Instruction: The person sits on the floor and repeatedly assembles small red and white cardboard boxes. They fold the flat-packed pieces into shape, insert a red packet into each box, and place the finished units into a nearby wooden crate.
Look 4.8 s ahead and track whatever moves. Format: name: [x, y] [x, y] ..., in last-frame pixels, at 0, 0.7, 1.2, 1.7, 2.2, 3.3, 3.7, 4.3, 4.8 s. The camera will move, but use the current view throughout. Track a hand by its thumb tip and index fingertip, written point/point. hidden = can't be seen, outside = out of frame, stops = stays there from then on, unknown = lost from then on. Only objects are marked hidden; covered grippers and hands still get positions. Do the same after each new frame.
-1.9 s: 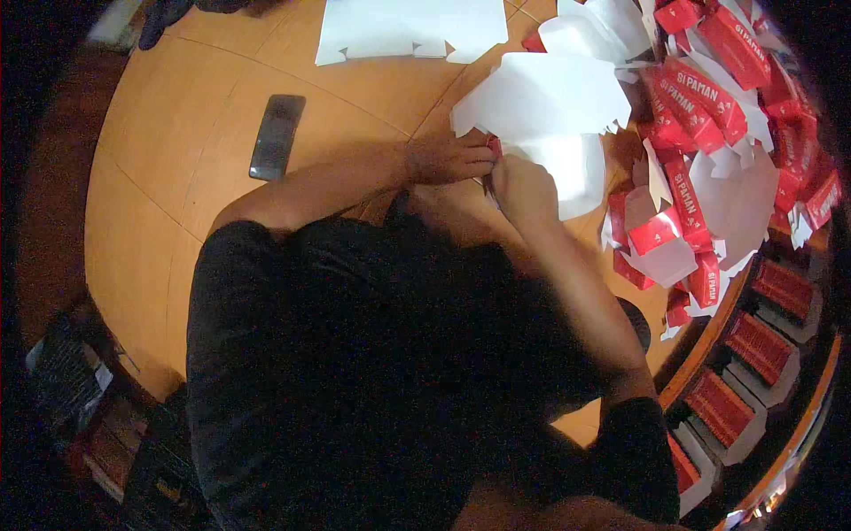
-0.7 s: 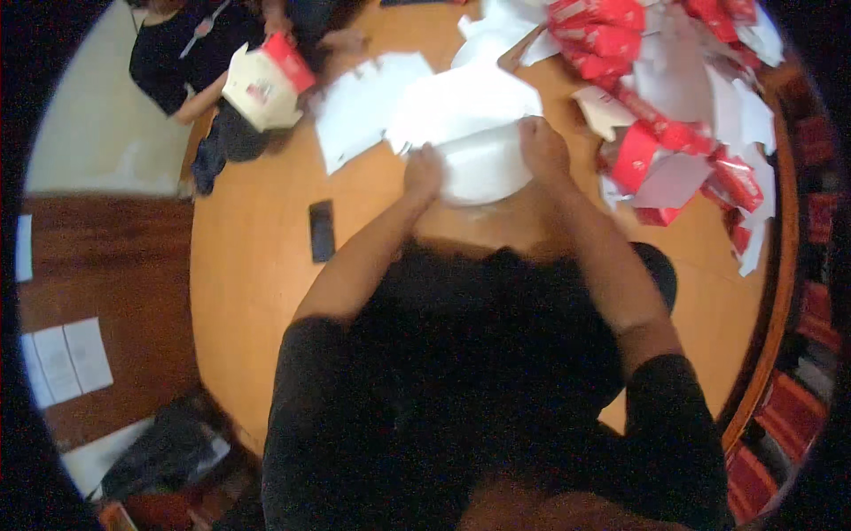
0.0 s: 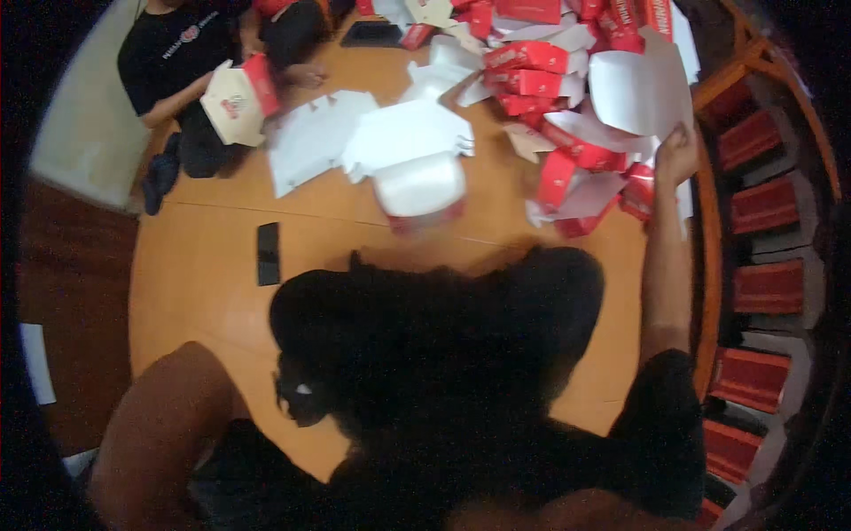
stack of nested red and white boxes: [415, 166] [415, 166] [415, 166] [415, 166] [415, 166] [357, 217] [362, 220] [365, 209] [369, 212]
red and white cardboard box: [641, 90] [453, 136] [421, 251] [447, 348] [451, 354] [450, 151] [446, 156] [457, 164] [450, 170]
left hand: [461, 475]/[538, 474] [375, 216]/[313, 120] [365, 253]/[363, 248] [400, 352]/[395, 351] [400, 358]/[397, 353] [391, 217]/[390, 211] [391, 223]/[390, 218] [393, 220]/[394, 210] [396, 226]/[408, 221]
right hand: [681, 124]/[684, 121] [564, 101]/[563, 83] [505, 205]/[509, 173] [507, 320]/[492, 325] [508, 343]/[505, 338] [472, 166]/[479, 149] [473, 167]/[479, 154] [474, 169]/[480, 150] [467, 157]/[476, 141]

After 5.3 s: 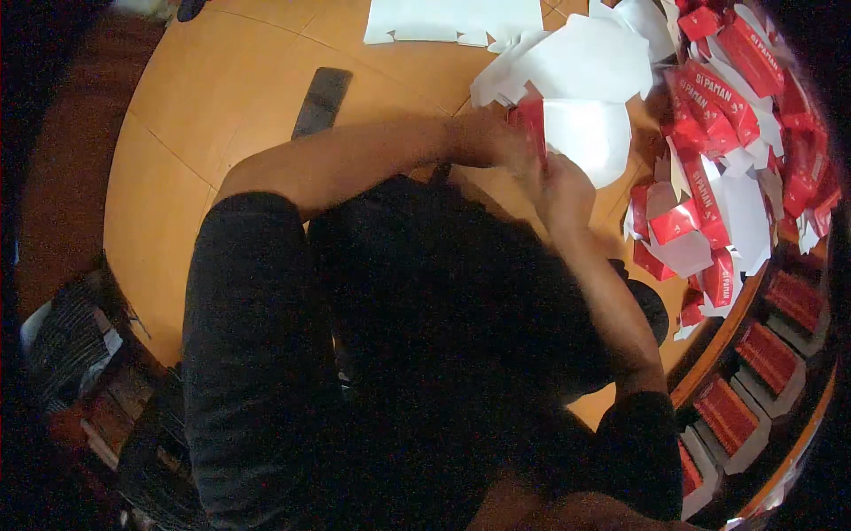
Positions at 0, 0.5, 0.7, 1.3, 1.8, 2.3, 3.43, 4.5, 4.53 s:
stack of nested red and white boxes: [525, 143] [529, 140] [534, 146] [573, 135] [572, 126] [536, 115] [562, 113] [576, 112] [573, 112]
red and white cardboard box: [578, 113] [582, 116] [584, 118] [583, 129] [577, 129] [533, 109] [566, 111] hidden hidden
left hand: [513, 157]/[523, 155] [507, 150]/[521, 147] [510, 152]/[527, 147] [507, 146]/[529, 136] [482, 140]/[507, 130] [574, 135]/[547, 127] [526, 89]/[507, 105] [536, 117]/[516, 101] [533, 116]/[513, 101]
right hand: [537, 161]/[543, 162] [538, 165]/[545, 166] [547, 143]/[549, 143] [534, 132]/[536, 136] [641, 157]/[635, 155] [546, 146]/[548, 148] [610, 135]/[600, 139] [737, 195]/[742, 188] [745, 199]/[748, 191]

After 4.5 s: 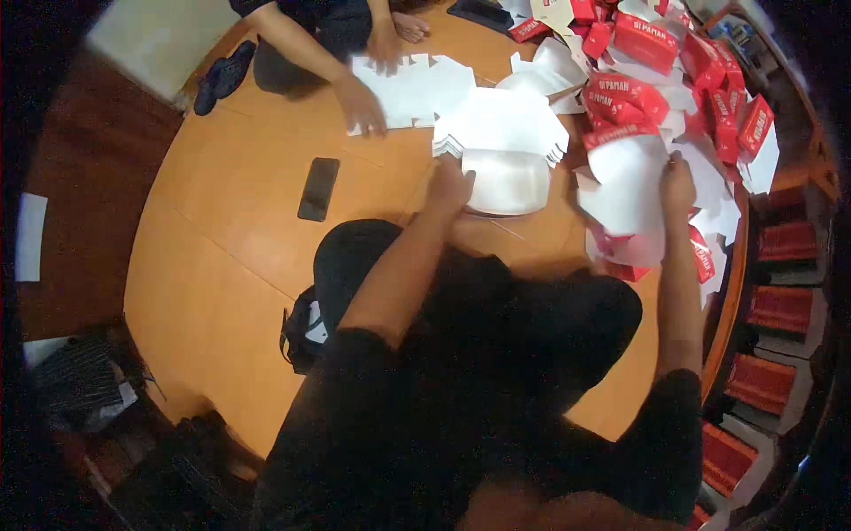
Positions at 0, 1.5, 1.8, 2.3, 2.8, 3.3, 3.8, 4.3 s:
stack of nested red and white boxes: [503, 157] [496, 179] stops
red and white cardboard box: [625, 179] [508, 329] [498, 373] [513, 327] [510, 368] [485, 361] [482, 367] [575, 186]
left hand: [472, 169]/[456, 162] [473, 301]/[475, 274] [467, 335]/[480, 328] [470, 337]/[476, 324] [472, 345]/[482, 322] [433, 347]/[436, 336] [433, 346]/[438, 346] [469, 192]/[467, 171]
right hand: [671, 162]/[673, 155] [557, 329]/[548, 302] [566, 337]/[543, 325] [578, 305]/[546, 302] [590, 329]/[561, 310] [562, 357]/[548, 356] [563, 355]/[549, 348] [594, 217]/[592, 212]

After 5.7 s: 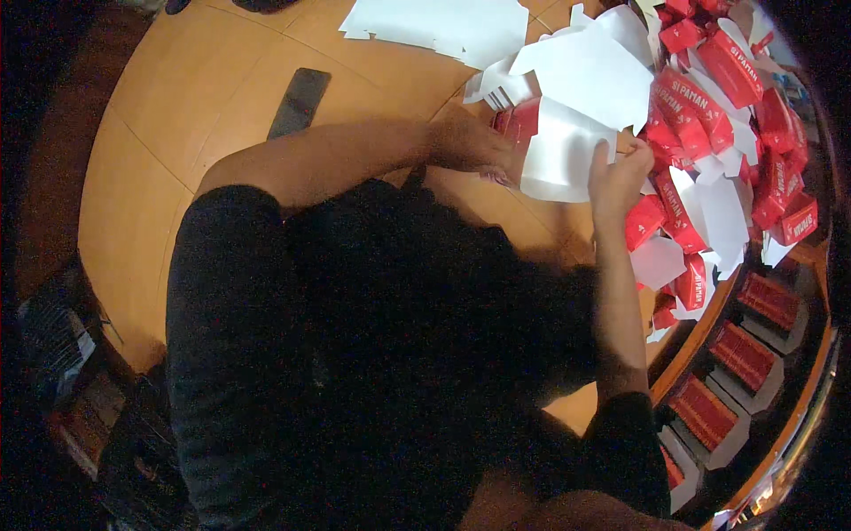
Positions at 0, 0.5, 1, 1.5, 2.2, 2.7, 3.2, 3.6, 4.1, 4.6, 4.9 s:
stack of nested red and white boxes: [505, 143] [527, 144] [545, 124] [560, 119] [557, 120] [570, 121] [570, 121] [534, 147] [546, 162] [534, 154] [538, 148]
red and white cardboard box: [569, 122] [566, 115] [555, 114] [558, 113] [552, 112] hidden hidden hidden hidden hidden hidden
red and white cardboard box: [685, 210] [685, 210] [685, 210] [685, 210] [685, 210] [687, 206] [716, 208] [579, 101] [578, 104] stops
left hand: [494, 172]/[500, 167] [490, 140]/[508, 134] [478, 132]/[497, 126] [506, 111]/[491, 101] [504, 96]/[488, 93] [526, 116]/[510, 103] [507, 170]/[507, 163] [511, 167]/[514, 159] [519, 168]/[516, 164] [520, 163]/[520, 156] [517, 163]/[526, 157]
right hand: [600, 141]/[619, 139] [520, 124]/[528, 133] [506, 129]/[510, 139] [612, 140]/[607, 143] [582, 156]/[576, 158] [688, 215]/[697, 211] [665, 262]/[669, 252] [606, 188]/[600, 177] [601, 184]/[599, 170] [547, 177]/[553, 173] [543, 175]/[552, 173]

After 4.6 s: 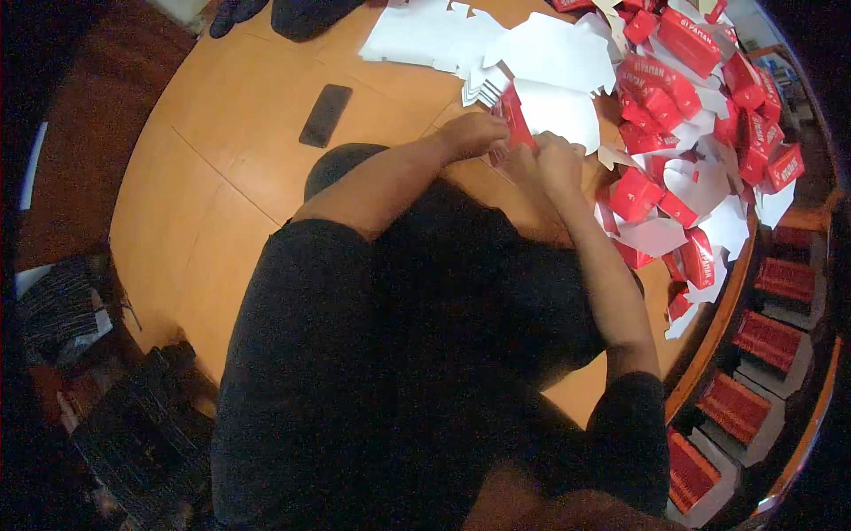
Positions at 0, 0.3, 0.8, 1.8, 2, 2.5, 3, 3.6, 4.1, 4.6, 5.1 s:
stack of nested red and white boxes: [512, 133] [517, 130] [524, 119] [547, 118] [538, 118] [532, 120] [532, 113] [551, 125] [563, 137] [536, 123] [536, 157]
red and white cardboard box: [552, 96] [552, 96] [555, 95] [551, 113] [538, 115] [533, 115] hidden hidden hidden hidden hidden
red and white cardboard box: [641, 208] [641, 208] [641, 208] [641, 208] [641, 208] [641, 208] [639, 207] [680, 166] [731, 169] [602, 148] [591, 138]
left hand: [503, 145]/[503, 140] [503, 148]/[510, 143] [501, 136]/[510, 130] [505, 124]/[504, 119] [500, 97]/[487, 103] [495, 89]/[479, 97] [492, 119]/[480, 103] [508, 132]/[502, 111] [527, 146]/[517, 125] [535, 168]/[527, 156] [520, 182]/[524, 172]
right hand: [524, 148]/[531, 147] [521, 148]/[531, 149] [518, 110]/[525, 113] [598, 116]/[602, 123] [584, 134]/[580, 144] [574, 142]/[572, 148] [622, 172]/[648, 171] [703, 194]/[707, 193] [710, 186]/[699, 165] [605, 161]/[611, 147] [608, 168]/[624, 152]

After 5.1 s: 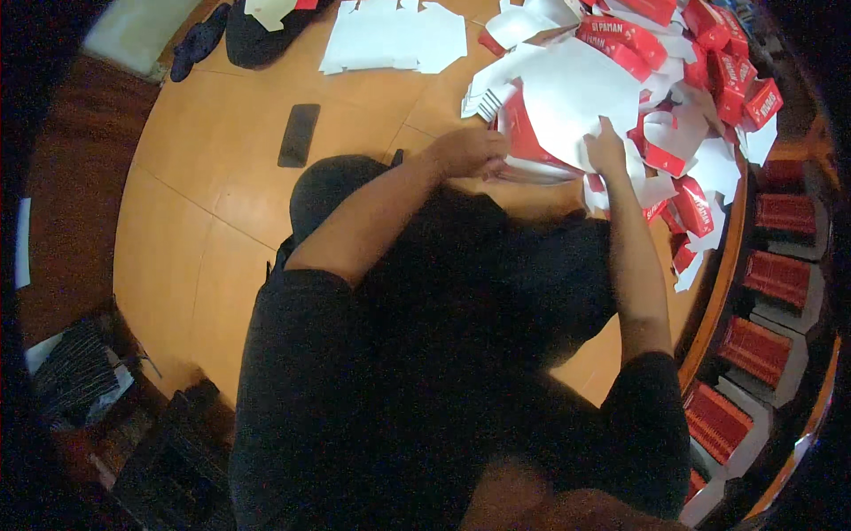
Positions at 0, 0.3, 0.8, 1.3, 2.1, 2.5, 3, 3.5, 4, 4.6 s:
stack of nested red and white boxes: [512, 139] [510, 144] [507, 143] [508, 142] [513, 139] [516, 136] [501, 134] [501, 117] [514, 111] [511, 72]
red and white cardboard box: [565, 109] [562, 116] [567, 122] [562, 121] [552, 111] [526, 101] [512, 99] [510, 95] [521, 92] [530, 47]
red and white cardboard box: [631, 178] [631, 178] [631, 178] [631, 178] [631, 178] [631, 178] [631, 178] [631, 178] [631, 183] [612, 217]
left hand: [500, 166]/[502, 156] [500, 166]/[499, 160] [504, 170]/[510, 164] [503, 173]/[513, 167] [493, 151]/[499, 143] [476, 89]/[469, 102] [462, 74]/[452, 92] [462, 103]/[445, 103] [475, 150]/[467, 128] [520, 167]/[526, 160]
right hand: [587, 136]/[600, 117] [589, 131]/[597, 113] [590, 131]/[604, 117] [526, 166]/[532, 164] [554, 117]/[561, 121] [570, 125]/[562, 136] [557, 122]/[552, 128] [578, 130]/[575, 134] [664, 203]/[660, 197] [663, 244]/[658, 253]

